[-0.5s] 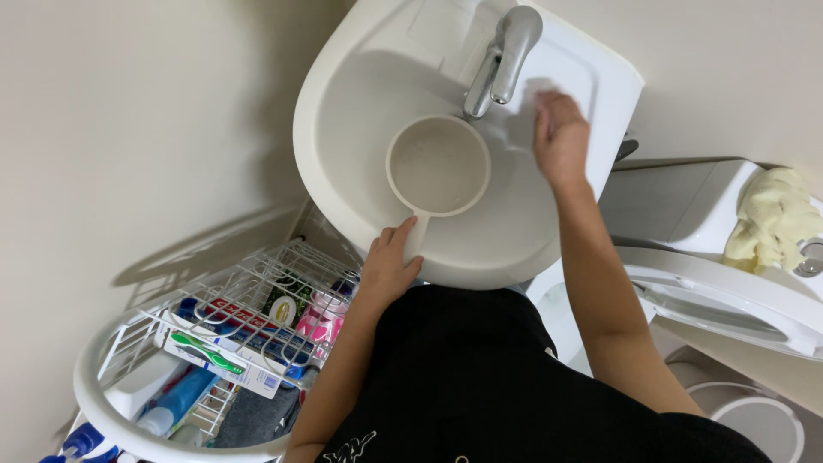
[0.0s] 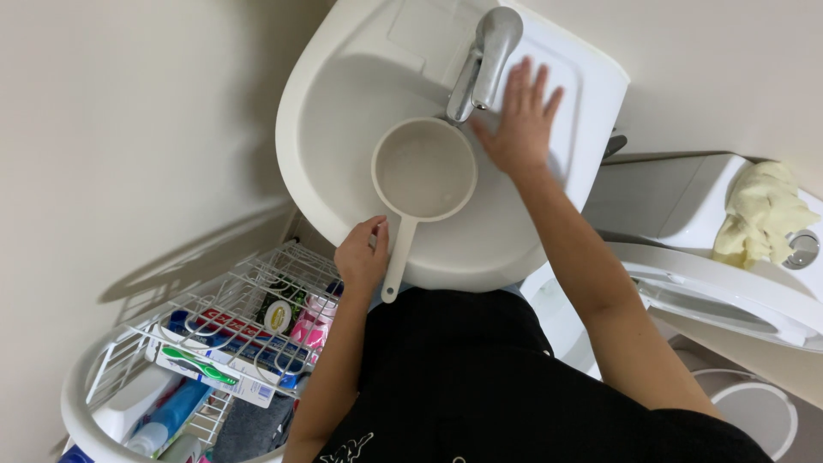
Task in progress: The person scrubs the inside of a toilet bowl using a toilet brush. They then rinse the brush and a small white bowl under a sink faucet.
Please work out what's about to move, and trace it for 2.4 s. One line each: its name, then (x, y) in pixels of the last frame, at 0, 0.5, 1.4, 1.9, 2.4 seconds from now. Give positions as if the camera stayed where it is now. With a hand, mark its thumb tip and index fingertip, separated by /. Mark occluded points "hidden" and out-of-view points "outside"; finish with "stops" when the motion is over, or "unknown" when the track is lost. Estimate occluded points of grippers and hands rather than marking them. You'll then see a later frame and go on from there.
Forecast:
right hand: (470, 117)/(516, 66) (476, 134)/(499, 92) (533, 142)/(545, 98) (574, 105)/(597, 72) (575, 99)/(613, 71)

